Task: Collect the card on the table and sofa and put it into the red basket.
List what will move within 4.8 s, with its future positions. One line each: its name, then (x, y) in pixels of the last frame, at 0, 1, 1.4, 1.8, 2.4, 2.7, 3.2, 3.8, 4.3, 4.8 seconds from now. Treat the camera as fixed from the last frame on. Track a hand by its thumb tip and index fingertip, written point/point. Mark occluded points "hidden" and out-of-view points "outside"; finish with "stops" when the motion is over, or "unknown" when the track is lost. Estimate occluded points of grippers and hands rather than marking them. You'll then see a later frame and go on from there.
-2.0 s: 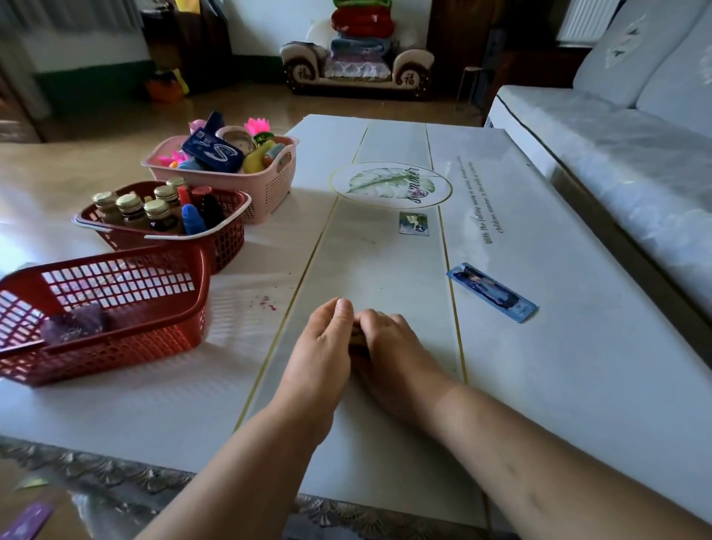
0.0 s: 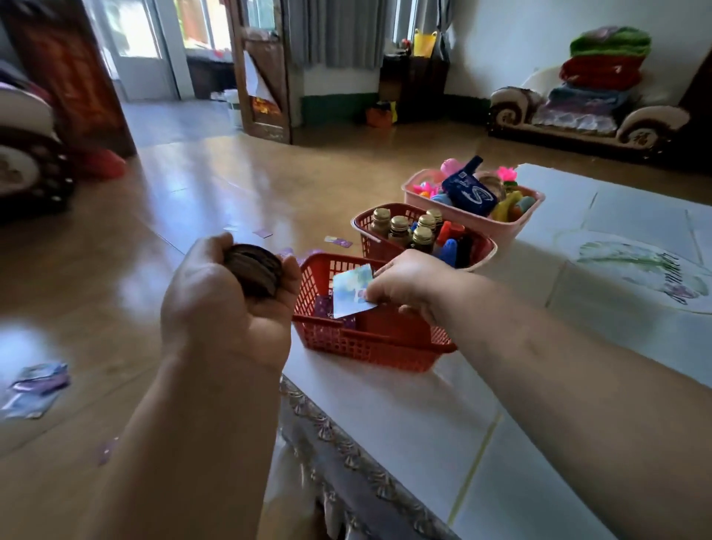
stack of round discs: (254, 271) (535, 329) (551, 353) (538, 370) (572, 361) (568, 393) (585, 371) (588, 360) hidden hidden
small green picture card: (354, 291) (333, 325) (333, 325) (333, 325) (333, 325) (333, 325) (333, 325) (333, 325) (333, 325) hidden
purple and white round disc: hidden (688, 297) (679, 285) (676, 285) (620, 314) (605, 327) (605, 348) (682, 294) hidden hidden
left hand: (236, 234)/(254, 244) (559, 286)/(565, 302) (565, 300)/(573, 317) (550, 320)/(563, 337) (574, 312)/(591, 325) (576, 343)/(590, 356) (599, 320)/(610, 332) (618, 304)/(657, 332) unknown
right hand: (368, 301)/(367, 295) (642, 308)/(664, 301) (628, 282)/(673, 283) (625, 298)/(666, 292) (602, 335)/(615, 322) (592, 329)/(619, 333) (593, 361)/(597, 357) (671, 311)/(687, 321) unknown

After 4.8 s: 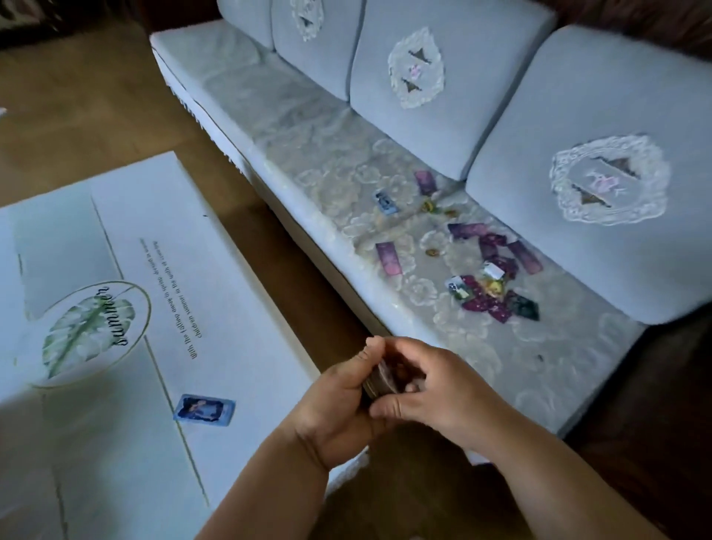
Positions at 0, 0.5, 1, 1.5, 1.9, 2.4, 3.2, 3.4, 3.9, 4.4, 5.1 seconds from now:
stack of round discs: (380, 381) (493, 271) (503, 204) (446, 178) (380, 185) (370, 208) (365, 205) stops
yellow round disc: (429, 206) (429, 206) (429, 206) (429, 206) (429, 206) (427, 207) (445, 211) (432, 211) (492, 253) (490, 293) (490, 276)
dark patterned round disc: hidden (427, 190) (427, 190) (427, 190) (427, 190) (427, 190) (426, 191) (422, 193) (436, 222) (452, 256) (468, 251)
orange-brown round disc: (433, 253) (433, 253) (433, 253) (433, 253) (433, 253) (433, 253) (433, 253) (433, 253) (435, 255) (451, 261) (467, 255)
small white paper slip: (493, 271) (493, 271) (493, 271) (493, 271) (493, 271) (493, 271) (493, 271) (493, 271) (493, 271) (493, 271) (475, 273)
left hand: (380, 342)/(419, 364) (481, 245)/(511, 277) (499, 204)/(511, 212) (447, 177)/(451, 191) (389, 187)/(383, 189) (371, 216)/(371, 202) (427, 192)/(420, 192) (425, 194)/(417, 193) (434, 249)/(439, 248) (453, 259)/(454, 259) (469, 254)/(471, 253)
right hand: (365, 409)/(367, 331) (478, 285)/(476, 254) (492, 213)/(489, 194) (435, 183)/(437, 171) (426, 189)/(426, 192) (428, 206)/(434, 205) (447, 205)/(453, 208) (434, 207)/(439, 206) (493, 247)/(499, 252) (493, 289)/(497, 291) (493, 271)/(494, 270)

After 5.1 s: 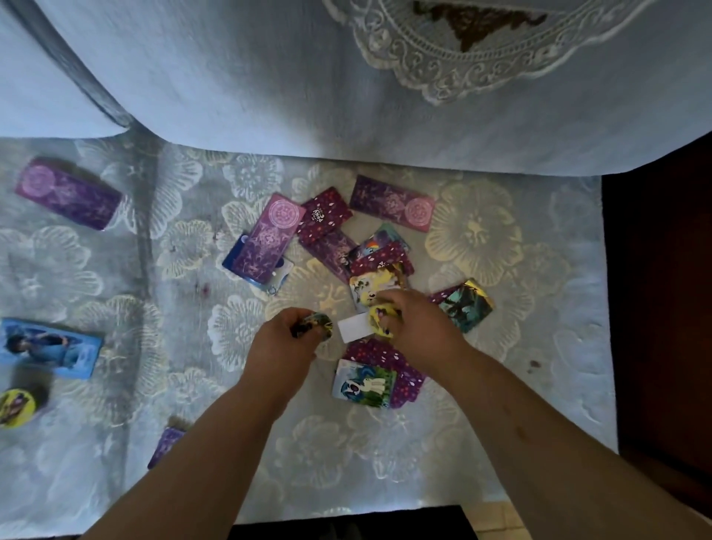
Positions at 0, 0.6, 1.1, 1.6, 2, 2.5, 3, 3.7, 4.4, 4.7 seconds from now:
stack of round discs: (16, 407) (16, 407) (16, 407) (31, 401) (27, 404) (21, 406) (15, 409) stops
yellow round disc: (384, 320) (366, 291) hidden hidden hidden hidden hidden hidden hidden hidden
dark patterned round disc: (315, 325) (331, 327) hidden hidden hidden hidden hidden hidden hidden hidden
orange-brown round disc: (319, 328) (335, 331) hidden hidden hidden hidden hidden hidden hidden hidden
long blue character card: (48, 347) (48, 347) (48, 347) (48, 347) (31, 347) (251, 235) (268, 250) (291, 310) (419, 366) (380, 300)
long purple card: (69, 194) (69, 194) (69, 194) (69, 194) (69, 194) (68, 195) (95, 220) (233, 452) (281, 365) (271, 325)
long purple card: (167, 446) (167, 446) (167, 446) (167, 446) (167, 446) (167, 446) (167, 446) (210, 482) (286, 373) hidden
long purple card: (268, 237) (268, 237) (268, 237) (268, 237) (268, 237) (279, 231) (289, 224) (271, 301) hidden hidden
left hand: (321, 327)/(322, 318) (326, 325)/(337, 315) (180, 343)/(171, 366) (29, 400)/outside outside (61, 205)/(52, 221) (116, 239)/(114, 240) (183, 462)/(216, 440) (272, 379)/(275, 373) (265, 324)/(268, 329)
right hand: (383, 312)/(377, 294) (367, 285)/(363, 276) (244, 328)/(232, 321) (144, 373)/(132, 376) (33, 365)/(58, 331) (248, 235)/(264, 251) (270, 256)/(285, 246) (291, 309)/(305, 301) (408, 368)/(421, 350) (402, 301)/(404, 292)

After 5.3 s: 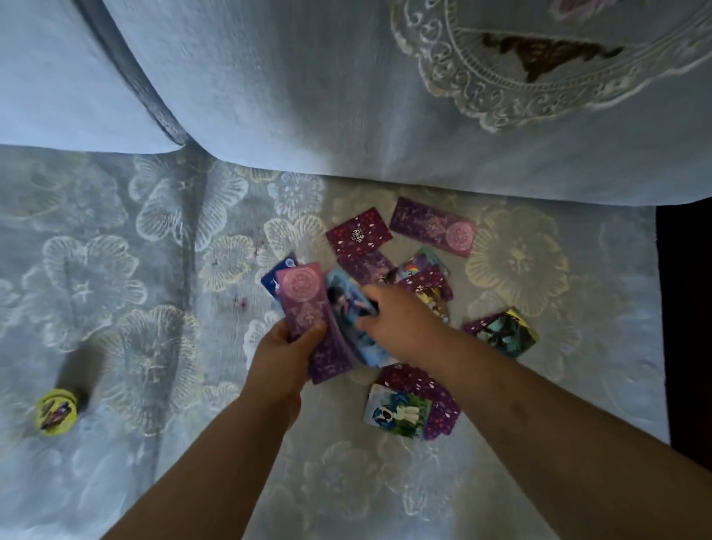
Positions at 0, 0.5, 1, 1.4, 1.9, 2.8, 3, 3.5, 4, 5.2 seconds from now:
long blue character card: (356, 315) (285, 321) (279, 333) (293, 339) (318, 343) (307, 401) stops
long purple card: (311, 321) (255, 327) (246, 331) (262, 336) (284, 342) (288, 360) (288, 360) (288, 360) (288, 360) hidden
long purple card: (366, 266) (349, 278) (390, 232) (397, 234) (455, 238) (280, 431) stops
long purple card: (433, 226) (433, 226) (426, 225) (420, 224) (413, 223) (260, 381) (260, 381) (260, 381) (260, 381) hidden
white pony picture card: (398, 411) (398, 411) (398, 411) (398, 411) (398, 411) (388, 413) (425, 396) (479, 388) (498, 353) (437, 313)
navy pony picture card: (279, 277) (279, 277) (279, 277) (279, 277) (279, 277) (279, 277) (279, 277) (279, 277) (279, 277) (350, 283)
dark green picture card: (506, 333) (506, 333) (506, 333) (506, 333) (506, 333) (506, 333) (506, 333) (506, 333) (513, 375) hidden
orange picture card: (433, 352) (433, 352) (433, 352) (433, 352) (433, 352) (433, 352) (433, 352) (441, 361) (435, 351) (351, 257)
yellow pony picture card: (432, 303) (432, 303) (432, 303) (432, 303) (432, 303) (432, 303) (432, 303) (432, 303) (432, 303) (408, 327)
overlapping maroon speckled cards: (426, 283) (426, 283) (426, 283) (426, 283) (426, 283) (426, 283) (426, 283) (426, 283) (426, 283) (396, 286)
pile of maroon speckled cards: (428, 395) (428, 395) (428, 395) (428, 395) (428, 395) (391, 399) (413, 390) (469, 388) (488, 345) (418, 311)
left hand: (323, 325)/(326, 315) (267, 331)/(269, 317) (258, 332)/(259, 324) (272, 337)/(272, 328) (296, 342)/(295, 332) (265, 407)/(219, 369) (308, 402)/(296, 368) (424, 371)/(421, 342) (432, 359)/(419, 335) (332, 262)/(322, 250)
right hand: (353, 318)/(356, 314) (352, 291)/(377, 259) (394, 207)/(400, 212) (404, 210)/(400, 224) (446, 233)/(476, 222) (394, 430)/(418, 391) (437, 407)/(442, 384) (490, 400)/(494, 373) (511, 368)/(530, 331) (434, 326)/(437, 299)

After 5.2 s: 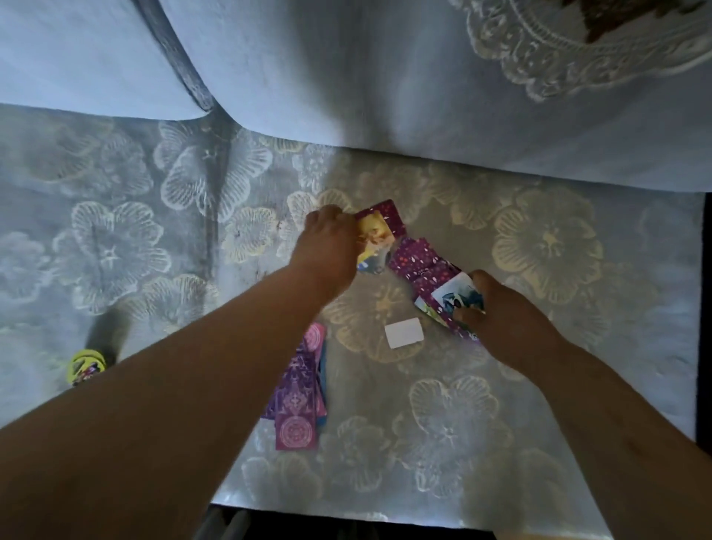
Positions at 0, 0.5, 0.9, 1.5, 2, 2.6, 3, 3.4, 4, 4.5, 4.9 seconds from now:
stack of round discs: (86, 369) (86, 369) (86, 369) (86, 369) (86, 369) (86, 369) (86, 369) (86, 369) (86, 369) (86, 369) (72, 377)
long purple card: (297, 401) (297, 401) (297, 401) (297, 401) (297, 401) (297, 401) (297, 401) (249, 402) (234, 355) (78, 463) (30, 490)
white pony picture card: (459, 295) (421, 291) (392, 278) (371, 271) (286, 377) (259, 427) (189, 416) (190, 404) (159, 401) (42, 432) outside
overlapping maroon speckled cards: (421, 265) (388, 289) hidden hidden hidden hidden hidden hidden hidden hidden hidden
left hand: (355, 239)/(345, 226) (376, 290)/(394, 271) (348, 274)/(364, 233) (376, 252)/(352, 242) (301, 326)/(311, 325) (270, 418)/(319, 403) (220, 412)/(219, 397) (219, 401)/(223, 390) (193, 388)/(196, 380) (84, 406)/(94, 412) (29, 436)/(49, 439)
right hand: (457, 308)/(461, 281) (430, 297)/(440, 266) (401, 291)/(411, 266) (366, 290)/(373, 285) (292, 429)/(313, 359) (223, 515)/(242, 343) (301, 366)/(332, 378) (253, 390)/(294, 357) (260, 364)/(271, 354) (54, 425)/(104, 424) (84, 370)/(98, 345)

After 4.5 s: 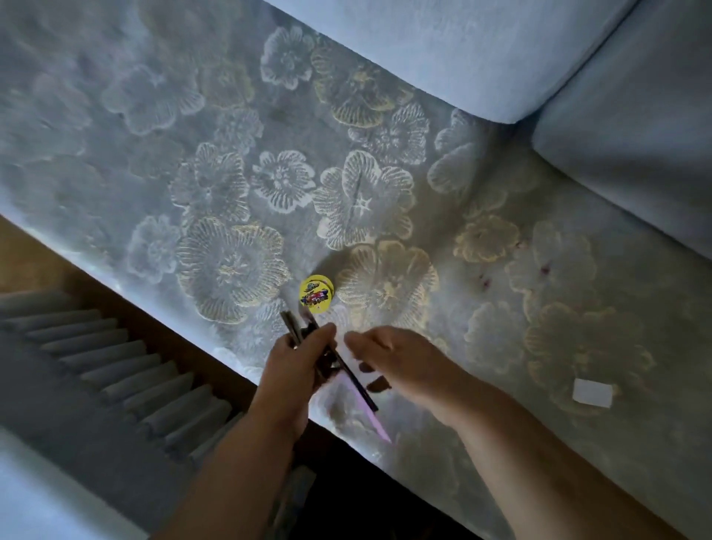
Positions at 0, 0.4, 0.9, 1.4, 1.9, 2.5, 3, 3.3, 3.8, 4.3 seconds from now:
stack of round discs: (316, 293) (303, 292) (387, 334) (603, 426) (693, 490) outside hidden hidden hidden hidden
long blue character card: (479, 397) (479, 397) (479, 397) (479, 397) (479, 397) (621, 451) outside outside outside outside
long purple card: (350, 379) (299, 379) (330, 381) (472, 409) (561, 449) outside outside hidden hidden hidden
white pony picture card: (296, 332) (243, 342) (286, 334) (417, 340) (488, 367) outside outside hidden hidden hidden
small white paper slip: (592, 393) (592, 393) (592, 393) (582, 385) (569, 372) (692, 485) outside outside hidden hidden
left hand: (333, 327)/(332, 335) (277, 329)/(277, 336) (318, 328)/(321, 334) (454, 344)/(454, 351) (520, 363)/(540, 382) outside outside unknown
right hand: (343, 338)/(351, 351) (317, 292)/(318, 273) (378, 318)/(371, 305) (597, 378)/(601, 416) (592, 396)/(598, 394) outside outside unknown

